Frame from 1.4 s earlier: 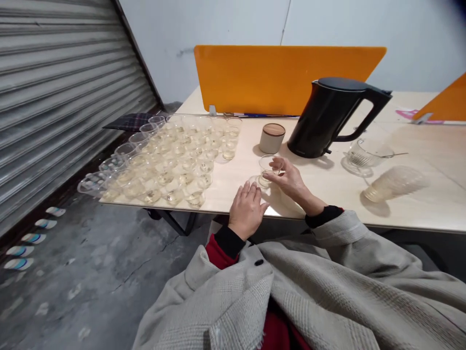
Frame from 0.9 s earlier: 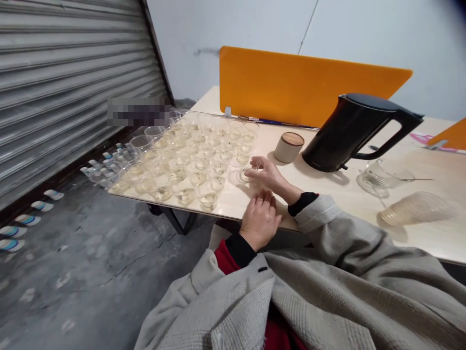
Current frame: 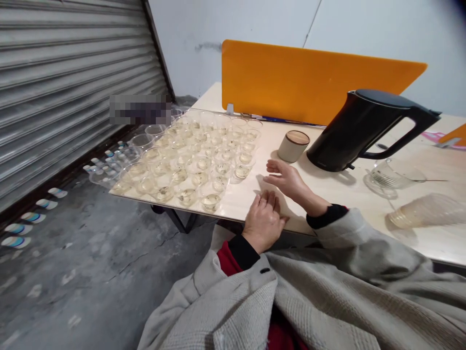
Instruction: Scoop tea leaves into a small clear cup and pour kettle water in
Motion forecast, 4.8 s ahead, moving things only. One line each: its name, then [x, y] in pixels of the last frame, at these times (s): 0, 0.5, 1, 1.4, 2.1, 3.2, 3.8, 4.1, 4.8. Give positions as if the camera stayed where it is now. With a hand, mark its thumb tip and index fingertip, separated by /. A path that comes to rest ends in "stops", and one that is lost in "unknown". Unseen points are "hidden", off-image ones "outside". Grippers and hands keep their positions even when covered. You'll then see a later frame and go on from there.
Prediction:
small clear plastic cup: hidden hidden [433, 208] [432, 207] [331, 178] [297, 174] stops
beige ceramic tea canister: [293, 148] [293, 148] [293, 148] [293, 148] [293, 148] [293, 148] [291, 148] [289, 147] [348, 164]
round wooden lid: [297, 137] [297, 137] [297, 137] [297, 137] [297, 137] [297, 137] [296, 136] [294, 137] [379, 153]
left hand: [287, 216]/[277, 197] [281, 213]/[276, 197] [279, 213]/[276, 198] [277, 214]/[275, 198] [279, 214]/[277, 198] [281, 215]/[276, 198] [281, 216]/[277, 198] [281, 216]/[278, 199] [291, 219]/[283, 194]
right hand: [262, 178]/[265, 165] [442, 217]/[445, 203] [431, 210]/[426, 206] [428, 211]/[431, 206] [337, 181]/[328, 185] [315, 165]/[309, 158] [288, 141]/[296, 128] [283, 142]/[291, 130] [345, 172]/[370, 128]

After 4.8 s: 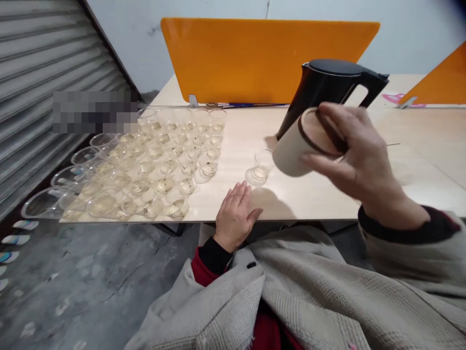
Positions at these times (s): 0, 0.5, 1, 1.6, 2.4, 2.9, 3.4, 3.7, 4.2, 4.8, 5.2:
beige ceramic tea canister: [300, 148] [267, 195] [265, 195] [270, 194] [269, 194] [271, 194] stops
round wooden lid: [322, 133] [275, 187] [273, 186] [305, 179] [310, 181] stops
long golden spoon: [393, 144] [393, 144] [393, 144] [393, 144] [380, 146] [386, 141] [339, 164] [303, 187] [298, 186] [300, 190] [304, 172]
left hand: [262, 209]/[252, 186] [274, 213]/[260, 177] [278, 207]/[262, 176] [279, 207]/[261, 176] [276, 210]/[260, 178] [281, 213]/[261, 178] stops
right hand: [296, 157]/[313, 107] [265, 203]/[267, 165] [263, 194]/[265, 166] [295, 181]/[304, 166] [377, 143]/[391, 142] [410, 137]/[402, 139] [368, 174]/[362, 171] [327, 191]/[321, 192] [321, 190]/[312, 189] [315, 191]/[308, 194] [330, 169]/[330, 168]

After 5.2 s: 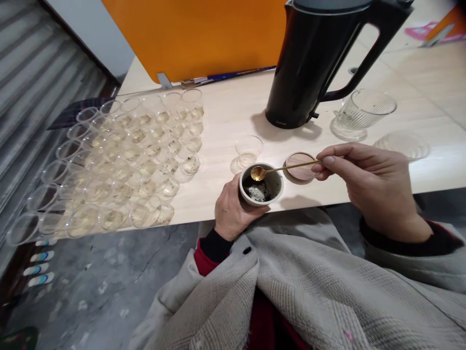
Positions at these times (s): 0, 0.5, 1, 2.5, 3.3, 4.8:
beige ceramic tea canister: [261, 187] [259, 186] [259, 187] [262, 188] [262, 187] [277, 166]
round wooden lid: [301, 166] [301, 166] [301, 166] [301, 166] [304, 161] [297, 151]
long golden spoon: [285, 167] [293, 136] [276, 136] [391, 112] stops
left hand: [270, 207]/[244, 173] [270, 206]/[244, 173] [269, 206]/[243, 173] [272, 206]/[246, 175] [272, 205]/[247, 176] [276, 215]/[253, 177]
right hand: [318, 158]/[318, 157] [328, 134]/[331, 132] [301, 134]/[297, 134] [372, 117]/[393, 96] [294, 164]/[293, 146] [276, 169]/[284, 126]

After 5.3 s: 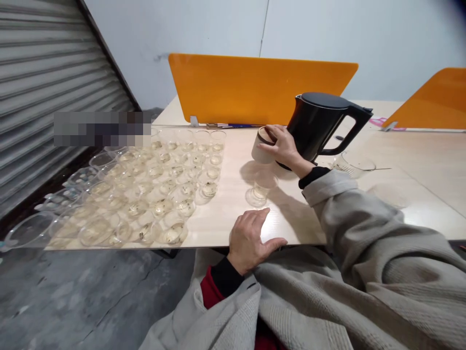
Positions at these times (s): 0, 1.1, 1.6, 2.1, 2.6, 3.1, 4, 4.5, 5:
round wooden lid: [268, 135] [258, 140] stops
black electric kettle: [315, 128] [315, 128] [316, 134] [356, 169] [401, 229] [377, 241] [345, 229] [340, 223] [338, 222]
left hand: [288, 242]/[271, 211] [283, 235]/[270, 212] [277, 231]/[268, 212] [277, 230]/[268, 211] [329, 231]/[303, 192] [336, 237]/[320, 209] [327, 230]/[318, 210] [323, 226]/[316, 208] [322, 225]/[316, 208]

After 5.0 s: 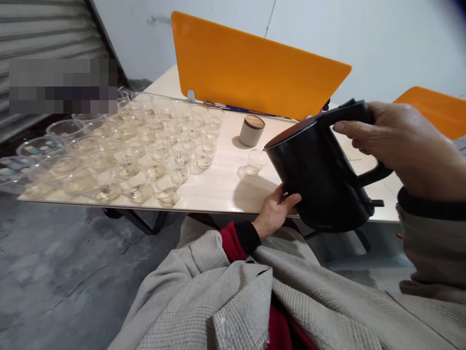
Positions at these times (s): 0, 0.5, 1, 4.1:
black electric kettle: [319, 175] [320, 175] [319, 175] [311, 119]
left hand: [303, 193]/[299, 184] [305, 194]/[299, 186] [304, 194]/[299, 184] [254, 179]/[250, 161]
right hand: [336, 128]/[345, 135] [339, 130]/[353, 137] [337, 129]/[347, 135] [261, 171]/[259, 162]

